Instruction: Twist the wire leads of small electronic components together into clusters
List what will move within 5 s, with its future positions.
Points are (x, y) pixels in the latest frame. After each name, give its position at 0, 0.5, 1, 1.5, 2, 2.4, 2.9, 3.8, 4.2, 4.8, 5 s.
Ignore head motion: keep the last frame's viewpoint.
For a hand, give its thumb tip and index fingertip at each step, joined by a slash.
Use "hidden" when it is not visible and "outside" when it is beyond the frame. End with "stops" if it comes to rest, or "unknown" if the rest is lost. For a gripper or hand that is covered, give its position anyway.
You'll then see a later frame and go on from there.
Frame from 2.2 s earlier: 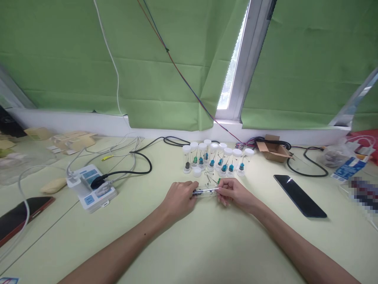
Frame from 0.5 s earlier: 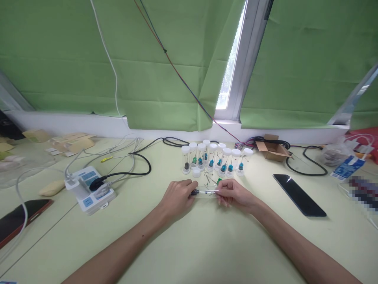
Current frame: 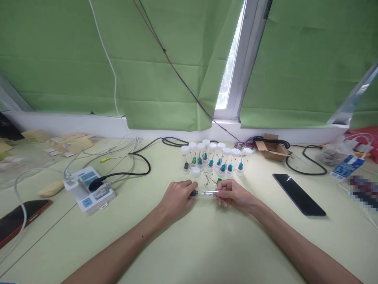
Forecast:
clear plastic vial with dark wired components: (201, 194) (202, 195) (202, 196) (196, 189) (188, 179) (185, 178) (184, 179) (186, 182) stops
left hand: (186, 195)/(193, 195) (187, 196)/(194, 196) (188, 195)/(194, 197) (191, 195)/(197, 193) (195, 180)/(192, 184) (194, 179)/(190, 182) (195, 179)/(189, 176) (195, 182)/(187, 170) (196, 183)/(188, 171) stops
right hand: (215, 193)/(219, 196) (215, 195)/(219, 198) (215, 196)/(221, 199) (216, 181)/(219, 190) (213, 182)/(219, 192) (211, 188)/(216, 197) (205, 190)/(201, 187) (202, 182)/(195, 175) (203, 182)/(193, 179) stops

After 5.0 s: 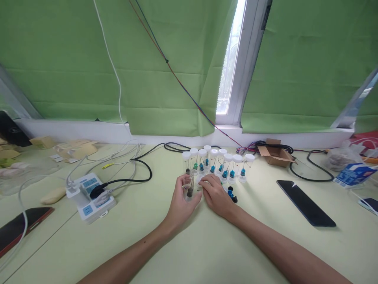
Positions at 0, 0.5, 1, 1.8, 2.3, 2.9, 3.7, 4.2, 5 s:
clear plastic vial with dark wired components: (188, 188) (190, 188) (191, 191) (192, 191) (190, 190) (191, 191) (193, 191) (194, 193) (198, 199)
white plastic vial cap: hidden (206, 180) (201, 190) (201, 188) (201, 191) (202, 185) (206, 190) (209, 186) (214, 181)
left hand: (200, 191)/(191, 179) (202, 194)/(193, 179) (202, 195)/(196, 183) (202, 191)/(199, 189) (199, 189)/(198, 188) (203, 191)/(197, 184) (202, 193)/(199, 187) (202, 194)/(200, 188) (205, 201)/(208, 186)
right hand: (206, 187)/(197, 186) (208, 187)/(207, 188) (205, 191)/(204, 191) (208, 189)/(201, 186) (203, 197)/(195, 184) (207, 192)/(199, 181) (205, 193)/(203, 187) (209, 191)/(205, 180) (216, 183)/(210, 176)

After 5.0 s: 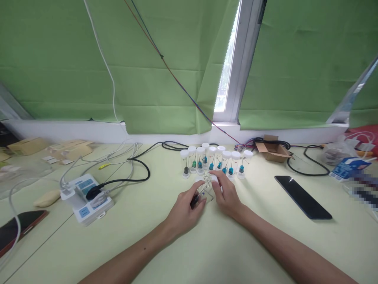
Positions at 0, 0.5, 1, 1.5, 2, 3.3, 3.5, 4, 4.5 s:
white plastic vial cap: (213, 179) (216, 184) (215, 183) (214, 184) stops
left hand: (204, 199)/(206, 183) (201, 203)/(208, 185) (202, 202)/(207, 186) (201, 203)/(208, 185) (201, 207)/(210, 187) (203, 204)/(208, 193) stops
right hand: (214, 181)/(209, 174) (210, 185)/(209, 183) (209, 184)/(208, 181) (209, 184)/(207, 183) (209, 185)/(212, 192) (211, 183)/(210, 187) (211, 183)/(210, 187) (212, 182)/(210, 187) (209, 182)/(211, 189)

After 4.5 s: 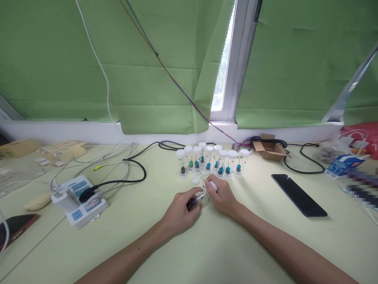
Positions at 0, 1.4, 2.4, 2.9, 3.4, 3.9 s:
right hand: (206, 182)/(208, 189) (202, 188)/(208, 191) (202, 188)/(209, 192) (201, 189)/(205, 188) (203, 184)/(207, 191) (204, 184)/(208, 192)

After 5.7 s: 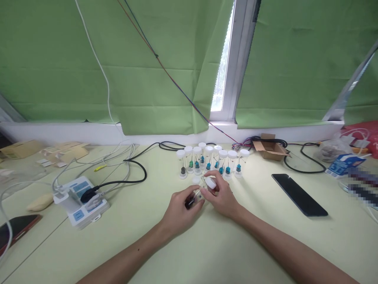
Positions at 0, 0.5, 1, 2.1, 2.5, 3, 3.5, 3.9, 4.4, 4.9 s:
clear plastic vial with dark wired components: (194, 199) (190, 193) (188, 193) (194, 214) (193, 214) (194, 214) (195, 214) (193, 203) (177, 176) (175, 175)
white plastic vial cap: (210, 182) (195, 170) (193, 169) (213, 189) (213, 189) (214, 189) (214, 190) (208, 181) (177, 160) (174, 161)
left hand: (202, 198)/(205, 193) (197, 186)/(199, 186) (190, 182)/(197, 185) (206, 200)/(206, 212) (206, 200)/(206, 212) (206, 200)/(205, 213) (207, 200)/(208, 212) (204, 194)/(203, 202) (183, 174)/(180, 171) (183, 177)/(176, 170)
right hand: (202, 190)/(205, 179) (202, 187)/(202, 175) (205, 186)/(202, 180) (204, 186)/(208, 194) (205, 186)/(208, 194) (205, 186)/(208, 194) (205, 187)/(209, 194) (212, 185)/(211, 174) (209, 186)/(204, 186) (208, 185)/(203, 192)

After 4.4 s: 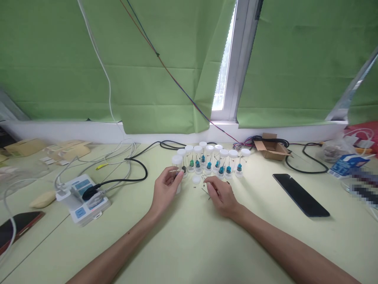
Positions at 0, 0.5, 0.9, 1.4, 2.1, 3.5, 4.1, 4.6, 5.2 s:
left hand: (184, 173)/(180, 170) (183, 176)/(177, 169) (186, 183)/(176, 171) (184, 186)/(176, 174) (184, 185)/(185, 178) (195, 208)/(204, 211) stops
right hand: (209, 185)/(204, 185) (208, 184)/(204, 191) (208, 184)/(204, 190) (208, 185)/(203, 191) (205, 185)/(201, 184) (213, 174)/(211, 178) (225, 175)/(222, 177) (218, 186)/(214, 179) (220, 189)/(214, 178)

